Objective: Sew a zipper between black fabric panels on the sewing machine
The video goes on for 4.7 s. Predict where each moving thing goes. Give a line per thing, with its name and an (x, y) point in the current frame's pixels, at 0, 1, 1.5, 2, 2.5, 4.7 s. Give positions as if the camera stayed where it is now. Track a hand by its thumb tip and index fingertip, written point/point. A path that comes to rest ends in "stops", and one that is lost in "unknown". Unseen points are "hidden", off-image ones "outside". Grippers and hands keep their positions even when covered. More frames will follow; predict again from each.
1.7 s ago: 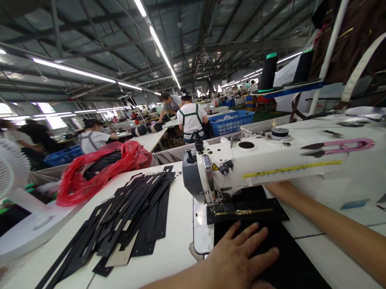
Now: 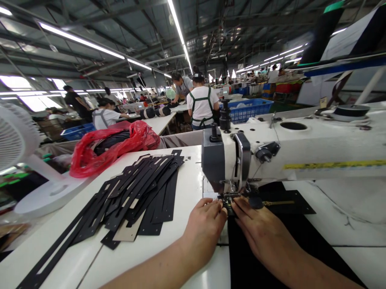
black fabric panel with gold zipper: (274, 237) (271, 232) (271, 229) (273, 226) (273, 224) outside
left hand: (227, 215)/(229, 216) (226, 210)/(225, 214) (226, 206)/(224, 212) (225, 205)/(224, 210) (224, 209)/(226, 211) outside
right hand: (244, 216)/(231, 205) (241, 211)/(228, 203) (240, 209)/(228, 201) (239, 208)/(229, 201) (237, 209)/(232, 196) unknown

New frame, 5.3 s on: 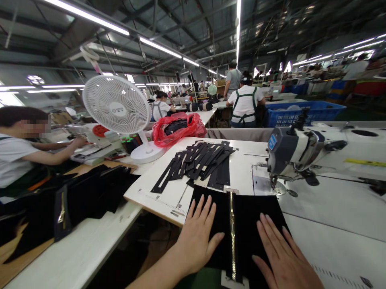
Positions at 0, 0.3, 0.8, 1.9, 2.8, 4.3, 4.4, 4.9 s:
black fabric panel with gold zipper: (233, 237) (233, 238) (236, 251) (236, 224) (236, 229) (226, 252) (225, 252) (224, 256)
left hand: (221, 235)/(218, 205) (215, 232)/(216, 205) outside/(235, 234) (221, 199)/(222, 200) (222, 205)/(226, 207) (218, 214)/(216, 220) (218, 214)/(215, 220) (215, 212)/(209, 213)
right hand: (254, 255)/(257, 223) (254, 255)/(257, 223) (257, 256)/(259, 231) (243, 237)/(243, 207) (248, 207)/(248, 204) (232, 217)/(234, 231) (231, 218)/(233, 231) (229, 220)/(232, 232)

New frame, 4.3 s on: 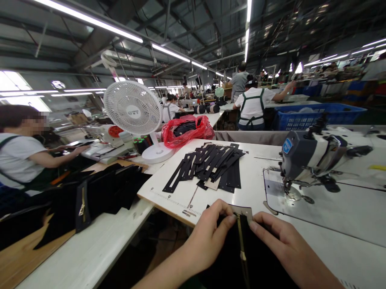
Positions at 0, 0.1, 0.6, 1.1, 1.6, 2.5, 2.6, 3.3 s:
black fabric panel with gold zipper: (242, 253) (242, 253) (241, 257) (239, 256) (238, 257) (237, 257) stops
left hand: (233, 216)/(231, 221) (233, 215)/(230, 221) (231, 213)/(224, 214) (231, 226)/(223, 215) (230, 229)/(223, 216) (230, 226)/(222, 217) (231, 223)/(221, 216) (231, 222)/(221, 215)
right hand: (248, 220)/(249, 233) (247, 220)/(248, 234) (246, 222)/(247, 234) (245, 223)/(247, 237) (244, 223)/(246, 238) stops

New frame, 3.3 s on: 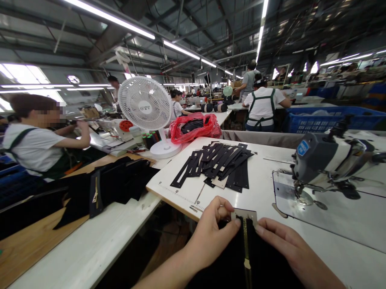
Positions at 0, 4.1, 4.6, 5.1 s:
black fabric panel with gold zipper: hidden hidden outside (341, 252)

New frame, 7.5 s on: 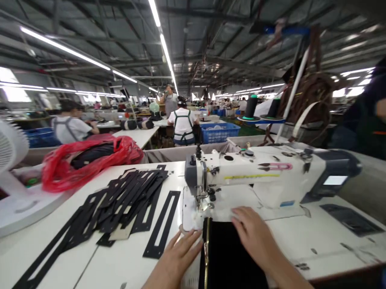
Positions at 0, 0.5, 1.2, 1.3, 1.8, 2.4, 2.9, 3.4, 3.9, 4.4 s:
black fabric panel with gold zipper: (230, 257) (227, 253) (226, 248) (225, 250) (223, 245) (225, 242) (223, 243) (225, 243) (224, 249) (225, 244)
black slotted zipper facing strip: (163, 222) (163, 222) (163, 222) (163, 222) (163, 222) (164, 218) (169, 253) (169, 248) (201, 241) (208, 236)
left hand: (208, 287)/(208, 242) outside/(205, 221) (211, 277)/(201, 217) (210, 279)/(202, 221) outside/(204, 218) (169, 260)/(165, 228) outside/(174, 256) (161, 237)/(173, 228) (197, 240)/(203, 229) (194, 238)/(198, 233)
right hand: (232, 219)/(228, 215) (232, 210)/(234, 209) (210, 243)/(205, 221) (211, 244)/(205, 221) (209, 240)/(204, 219) (209, 239)/(202, 218) (210, 239)/(204, 218) (208, 237)/(204, 219) (212, 244)/(204, 220) (210, 241)/(200, 220)

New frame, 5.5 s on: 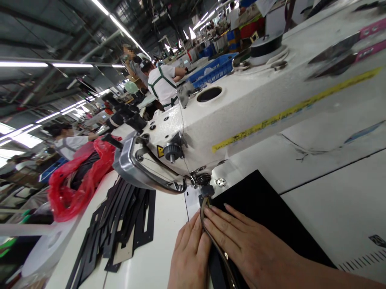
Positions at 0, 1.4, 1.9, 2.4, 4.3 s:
black fabric panel with gold zipper: (259, 237) (250, 229) (245, 213) (244, 210) (254, 226)
black slotted zipper facing strip: (220, 253) (214, 246) (210, 231) (211, 229) (213, 242)
left hand: (204, 241)/(214, 222) (206, 224)/(211, 207) (203, 213)/(210, 197) (206, 213)/(211, 195) (210, 237)/(215, 222)
right hand: (223, 264)/(203, 227) (235, 230)/(209, 211) (230, 217)/(204, 199) (232, 218)/(206, 198) unknown

